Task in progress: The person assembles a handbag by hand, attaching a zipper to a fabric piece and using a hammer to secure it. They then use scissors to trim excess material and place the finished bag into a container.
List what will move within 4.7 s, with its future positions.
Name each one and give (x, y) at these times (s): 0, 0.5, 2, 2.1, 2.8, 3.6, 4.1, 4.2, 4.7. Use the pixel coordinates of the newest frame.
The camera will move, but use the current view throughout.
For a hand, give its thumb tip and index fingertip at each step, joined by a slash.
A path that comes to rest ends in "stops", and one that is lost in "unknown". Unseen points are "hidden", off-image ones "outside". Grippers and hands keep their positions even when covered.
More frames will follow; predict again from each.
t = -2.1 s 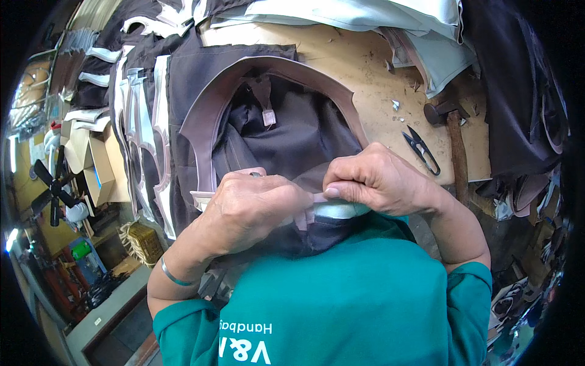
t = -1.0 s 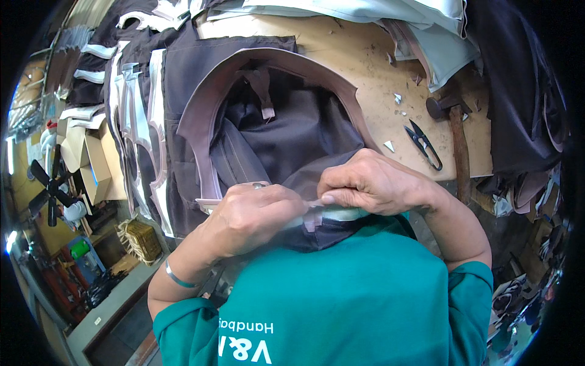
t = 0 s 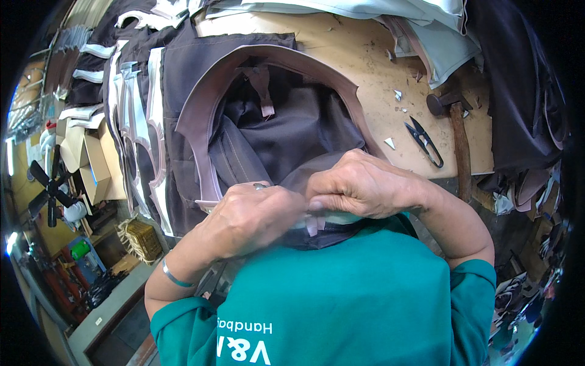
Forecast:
dark bag lining with pink leather rim: (279, 144) (278, 144) (279, 145) (279, 145) (281, 146) (284, 146) (291, 147) (237, 131) (254, 54)
left hand: (293, 217)/(298, 207) (285, 218)/(290, 210) (283, 218)/(287, 205) (284, 211)/(286, 201) (302, 217)/(299, 212) (309, 223)/(308, 216) (194, 108)/(200, 87) (123, 100)/(131, 65) (321, 83)/(329, 66)
right hand: (312, 210)/(320, 202) (313, 209)/(319, 207) (319, 207)/(330, 204) (319, 207)/(330, 205) (322, 218)/(334, 211) (353, 211)/(359, 204) (341, 238)/(343, 226) (336, 191)/(337, 180) (347, 109)/(340, 97)

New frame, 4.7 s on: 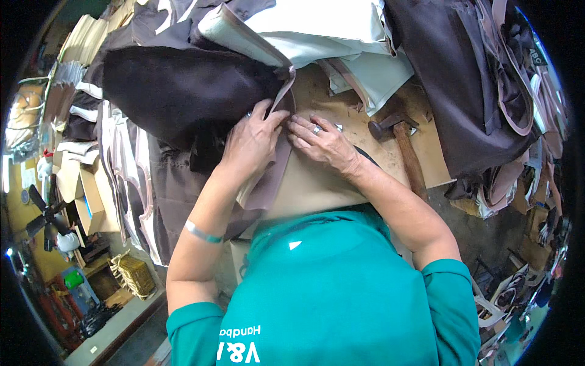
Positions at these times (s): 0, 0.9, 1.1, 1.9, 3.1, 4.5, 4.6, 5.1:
dark bag lining with pink leather rim: (219, 105) (234, 103) (233, 101) (238, 112) (235, 113) (168, 168) (157, 193) (178, 157)
wooden-handled hammer: (406, 149) (402, 140) (408, 145) (332, 112) (317, 182) (383, 130) stops
left hand: (273, 127)/(280, 111) (294, 125)/(294, 98) (293, 121)/(296, 94) (296, 120)/(287, 99) (288, 118)/(281, 101) (124, 251)/(119, 231) (107, 260)/(100, 240) (98, 180)/(93, 144)
right hand: (302, 145)/(295, 136) (396, 148)/(405, 134) (406, 153)/(416, 138) (348, 118)/(327, 91) (330, 181)/(305, 157) (226, 91)/(222, 41) (196, 139)/(169, 83) (224, 145)/(212, 101)

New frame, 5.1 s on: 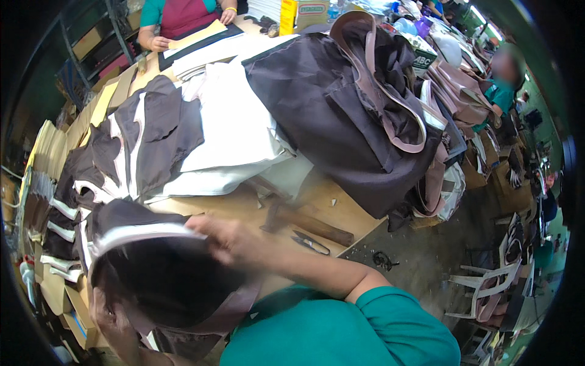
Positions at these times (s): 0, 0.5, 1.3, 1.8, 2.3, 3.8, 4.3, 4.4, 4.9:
dark bag lining with pink leather rim: (169, 274) (182, 219) (348, 116) (348, 116) (360, 108) (353, 127) stops
dark bag lining with white-backed trim: (164, 289) (164, 289) (164, 289) (164, 289) (164, 289) (164, 289) (166, 281) (167, 275) (162, 277)
stack of dark linings with white trim: (118, 287) (118, 287) (118, 287) (118, 287) (118, 287) (118, 287) (118, 287) (118, 287) (104, 286)
left hand: (108, 294)/(98, 266) (126, 297)/(97, 256) (280, 343)/(297, 292) (257, 249)/(258, 216) outside (245, 239)/(254, 233) (139, 276)/(128, 271) (152, 283)/(135, 276) (157, 282)/(141, 271)
right hand: (200, 261)/(185, 234) (237, 233)/(234, 208) (303, 157)/(260, 149) (239, 215)/(219, 185) (348, 121)/(345, 103) (247, 242)/(232, 225) (234, 267)/(225, 259) (233, 275)/(216, 263) (193, 285)/(174, 275)

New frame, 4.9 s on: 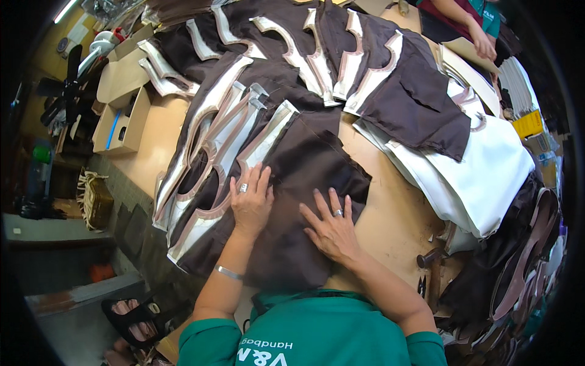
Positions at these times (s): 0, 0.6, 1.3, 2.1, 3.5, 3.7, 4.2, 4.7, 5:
dark bag lining with white-backed trim: (288, 197) (272, 197) (239, 170) (284, 201) stops
stack of dark linings with white trim: (219, 151) (215, 152) (206, 125) (239, 142) stops
left hand: (268, 190)/(267, 167) (187, 185)/(193, 161) (174, 154)/(182, 138) (354, 206)/(363, 181) (450, 288)/(446, 289) (450, 285)/(443, 291) (447, 281)/(435, 297) (448, 283)/(429, 308) (448, 282)/(427, 314)
right hand: (308, 231)/(304, 207) (302, 240)/(298, 217) (257, 182)/(247, 162) (356, 198)/(365, 172) (453, 288)/(461, 283) (447, 295)/(457, 284) (447, 288)/(456, 281) (464, 279)/(469, 276) (457, 292)/(463, 290)

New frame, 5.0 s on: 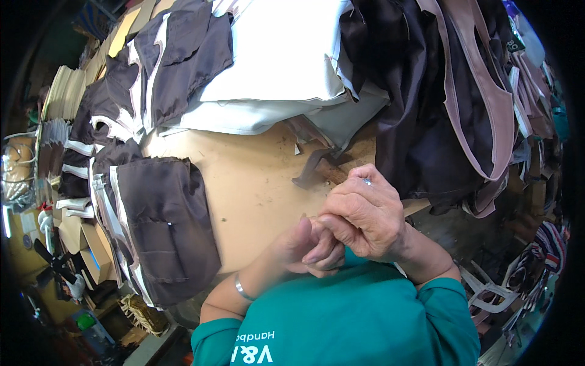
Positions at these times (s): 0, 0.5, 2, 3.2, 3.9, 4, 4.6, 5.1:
dark bag lining with white-backed trim: (165, 229) (165, 229) (165, 229) (165, 229) (165, 229) (165, 229) (181, 217) (195, 227)
left hand: (296, 209)/(301, 263) (301, 217)/(306, 257) (311, 204)/(307, 245) (310, 210)/(317, 256) (188, 194)/(193, 197) (138, 195)/(137, 192) (130, 200)/(121, 197) (182, 197)/(177, 181)
right hand: (321, 214)/(325, 207) (324, 215)/(318, 216) (333, 219)/(330, 209) (325, 214)/(324, 210) (312, 239)/(305, 232) (307, 274)/(296, 267) (278, 245)/(288, 240) (220, 174)/(222, 151)

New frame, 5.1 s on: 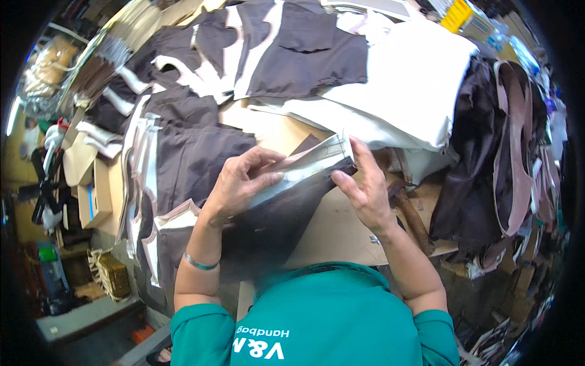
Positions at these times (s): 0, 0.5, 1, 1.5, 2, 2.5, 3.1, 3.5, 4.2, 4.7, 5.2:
dark bag lining with white-backed trim: (270, 210) (287, 216) (277, 224) (272, 223) (275, 220) (276, 218) (277, 218) (284, 211) (291, 209) (290, 211) (299, 210)
left hand: (275, 175)/(276, 158) (292, 185)/(293, 172) (327, 194)/(330, 189) (327, 221)/(324, 208) (329, 218)/(328, 202) (335, 217)/(336, 200) (330, 214)/(332, 202) (325, 219)/(335, 208) (327, 236)/(339, 230) (325, 242)/(339, 232) (333, 246)/(344, 238)
right hand: (339, 169)/(343, 149) (359, 169)/(346, 167) (354, 204)/(347, 194) (346, 214)/(342, 203) (351, 215)/(356, 204) (347, 212)/(354, 200) (347, 212)/(352, 203) (354, 220)/(360, 211) (362, 236)/(360, 228) (358, 238)/(354, 231) (370, 230)/(370, 224)

